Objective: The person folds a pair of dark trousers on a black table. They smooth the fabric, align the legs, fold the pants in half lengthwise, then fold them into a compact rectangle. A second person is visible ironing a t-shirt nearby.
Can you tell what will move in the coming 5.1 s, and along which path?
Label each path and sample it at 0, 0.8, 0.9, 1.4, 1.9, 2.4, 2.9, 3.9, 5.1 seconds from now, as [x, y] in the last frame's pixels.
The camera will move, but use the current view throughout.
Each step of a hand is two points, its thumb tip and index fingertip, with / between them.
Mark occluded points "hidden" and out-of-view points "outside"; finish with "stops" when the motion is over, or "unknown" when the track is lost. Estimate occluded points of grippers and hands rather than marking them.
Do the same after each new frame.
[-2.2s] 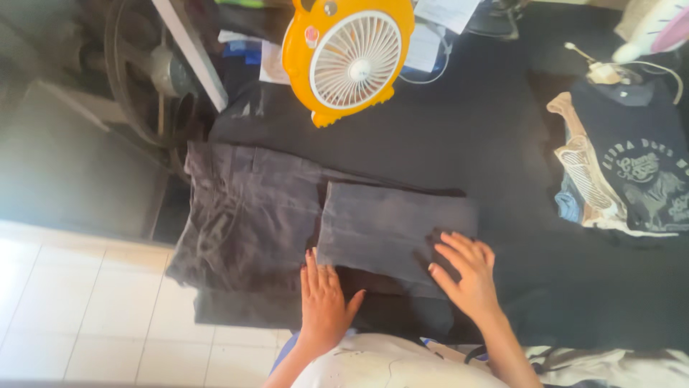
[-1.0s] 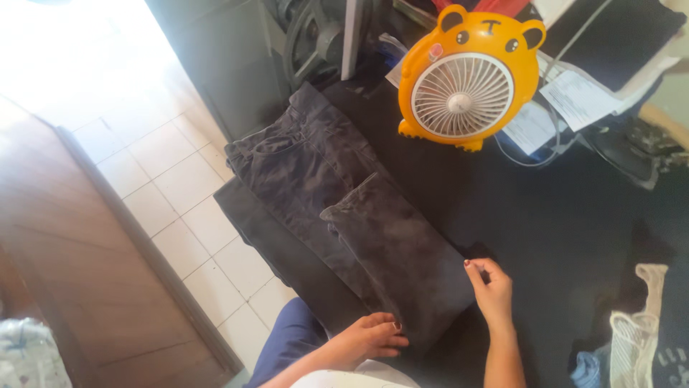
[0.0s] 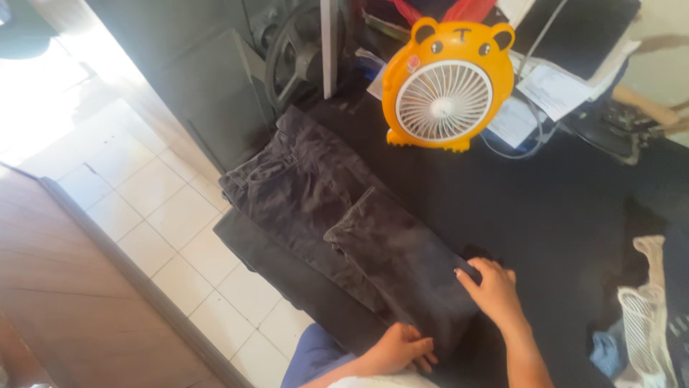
dark gray trousers: [350, 228] [357, 234] [356, 233] [355, 234] [355, 234] [359, 234] [269, 172] [316, 205] [322, 226]
left hand: [430, 340]/[429, 352] [461, 384]/[455, 378] [460, 347]/[458, 350] [416, 266]/[408, 227] [378, 316]/[370, 261] [378, 314]/[371, 257] [341, 258]/[347, 246] [328, 282]/[335, 275] [343, 234]/[329, 207]
right hand: [458, 273]/[468, 262] [498, 277]/[497, 270] [493, 280]/[499, 274] [423, 287]/[444, 260] [464, 332]/[504, 311] [501, 300]/[509, 294] [300, 147]/[310, 128] [403, 222]/[403, 216] [347, 227]/[346, 200]

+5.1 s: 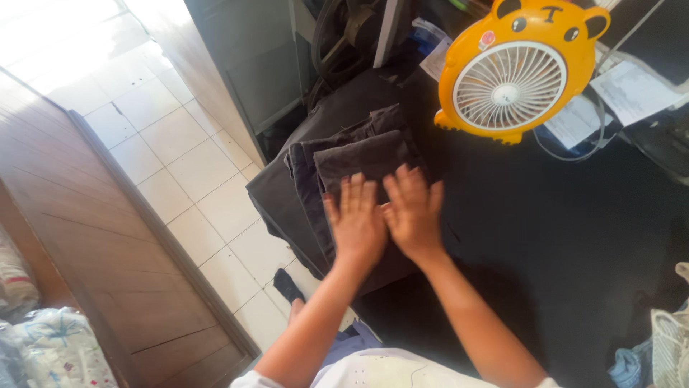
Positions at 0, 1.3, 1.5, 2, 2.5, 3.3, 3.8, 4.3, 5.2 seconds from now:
dark gray trousers: [361, 199] [366, 202] [366, 202] [366, 202] [366, 202] [363, 204] [372, 212] [400, 270] [427, 259]
left hand: [378, 210]/[368, 181] [358, 180]/[349, 155] [359, 177]/[349, 150] [375, 259]/[360, 221] [353, 269]/[339, 238] [320, 192]/[288, 169] [329, 201]/[317, 170] [372, 237]/[380, 204] [388, 202]/[392, 171]
right hand: [384, 204]/[387, 176] [362, 155]/[377, 125] [361, 152]/[378, 120] [400, 249]/[410, 221] [418, 251]/[434, 228] [431, 225]/[446, 210] [431, 243]/[442, 260] [390, 375]/[388, 365] [421, 326]/[434, 329]

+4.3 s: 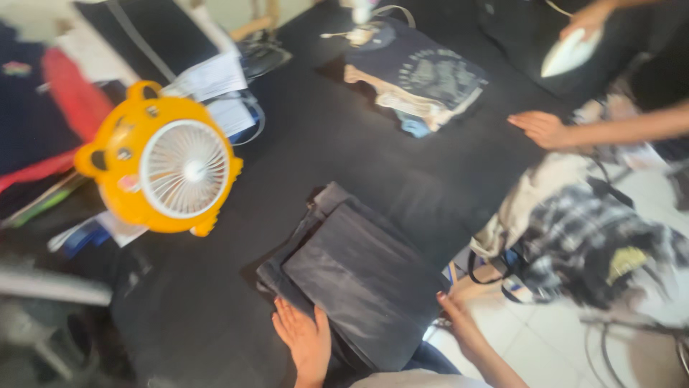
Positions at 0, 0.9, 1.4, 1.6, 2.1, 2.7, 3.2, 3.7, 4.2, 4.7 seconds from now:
dark gray trousers: [355, 280] [348, 256] [480, 157] [502, 119] [489, 134] [482, 138] [490, 162] [458, 198] [444, 203] [441, 208]
left hand: [320, 306]/[285, 296] [286, 289]/[252, 284] [286, 273]/[257, 268] [283, 278]/[254, 275] [288, 291]/[261, 289] [297, 293]/[267, 284] [300, 293]/[270, 284] [328, 285]/[305, 267] [378, 246]/[367, 234] [383, 209]/[367, 206]
right hand: [439, 292]/[430, 292] [401, 263]/[400, 252] [507, 129]/[524, 111] [552, 50]/[558, 33] [430, 187]/[438, 160] [503, 147]/[524, 156] [503, 181]/[495, 181] [437, 229]/[424, 231] [456, 243]/[455, 225] [434, 197]/[438, 173]

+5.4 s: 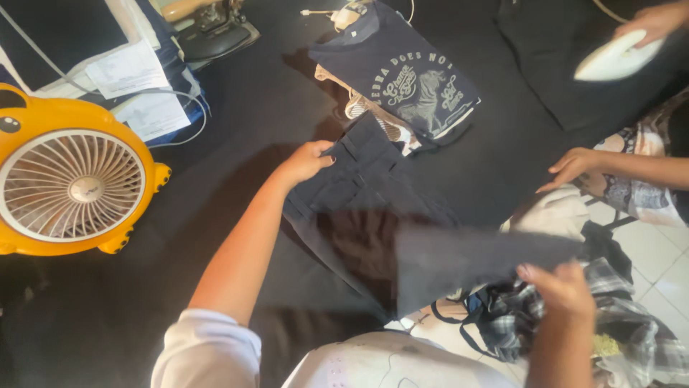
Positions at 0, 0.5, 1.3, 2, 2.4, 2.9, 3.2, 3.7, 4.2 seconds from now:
dark gray trousers: [393, 242] [410, 264] [275, 280] [284, 277] [297, 269] [291, 260] [306, 244] [309, 242] [315, 256]
left hand: [339, 158]/[343, 145] [298, 194]/[288, 184] [242, 193]/[228, 181] [286, 185]/[279, 170] [314, 199]/[298, 180] [282, 165]/[280, 158] [293, 180]/[291, 163] [301, 192]/[301, 168] [328, 216]/[323, 190]
right hand: [527, 272]/[527, 240] [530, 337]/[500, 319] outside [354, 241]/[350, 220] [344, 190]/[347, 178] [348, 206]/[353, 189] [349, 213]/[356, 196] stops

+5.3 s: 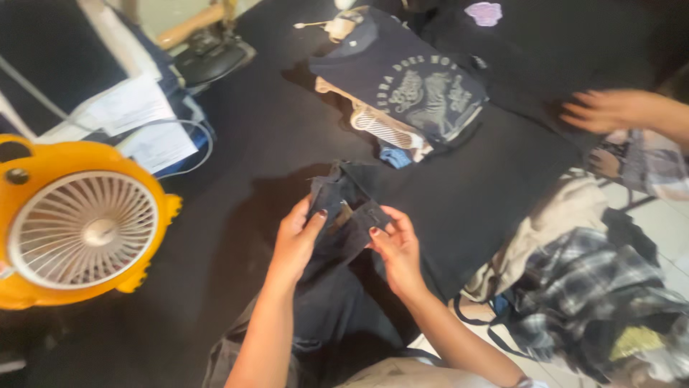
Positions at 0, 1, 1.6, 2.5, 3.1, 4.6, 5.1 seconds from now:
dark gray trousers: [323, 296] [289, 246] [307, 264] [325, 299] [306, 286] [306, 286] [314, 277]
left hand: [323, 216]/[324, 195] [267, 182]/[258, 166] [280, 180]/[272, 169] [345, 224]/[336, 199] [306, 196]/[280, 171] outside/[219, 363] outside
right hand: [374, 233]/[382, 210] [383, 230]/[384, 205] [381, 229]/[382, 206] [366, 228]/[363, 225] [330, 225]/[330, 199] outside/[339, 364] outside

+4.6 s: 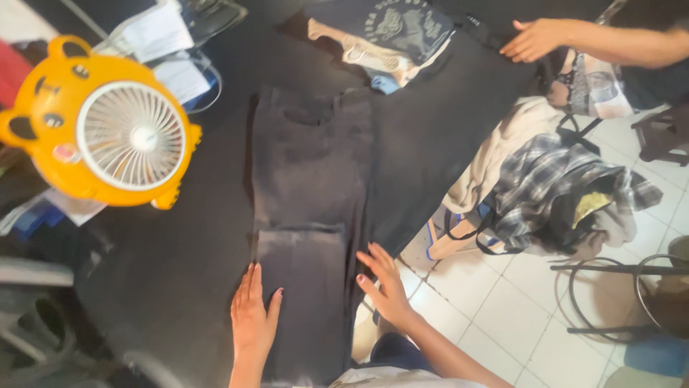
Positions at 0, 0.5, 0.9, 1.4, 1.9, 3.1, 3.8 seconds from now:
dark gray trousers: [310, 232] [319, 219] [323, 216] [320, 219] [323, 220] [313, 231] [317, 227]
left hand: [279, 291]/[255, 265] [261, 343]/[250, 336] [263, 357]/[250, 352] [291, 341]/[272, 316] [337, 318]/[308, 277] [260, 292]/[258, 267] [270, 356]/[251, 349]
right hand: [360, 278]/[360, 254] [344, 356]/[348, 358] [351, 362]/[357, 371] [354, 261]/[361, 259] [359, 240]/[370, 251] [358, 274]/[353, 246] [351, 317]/[352, 302]

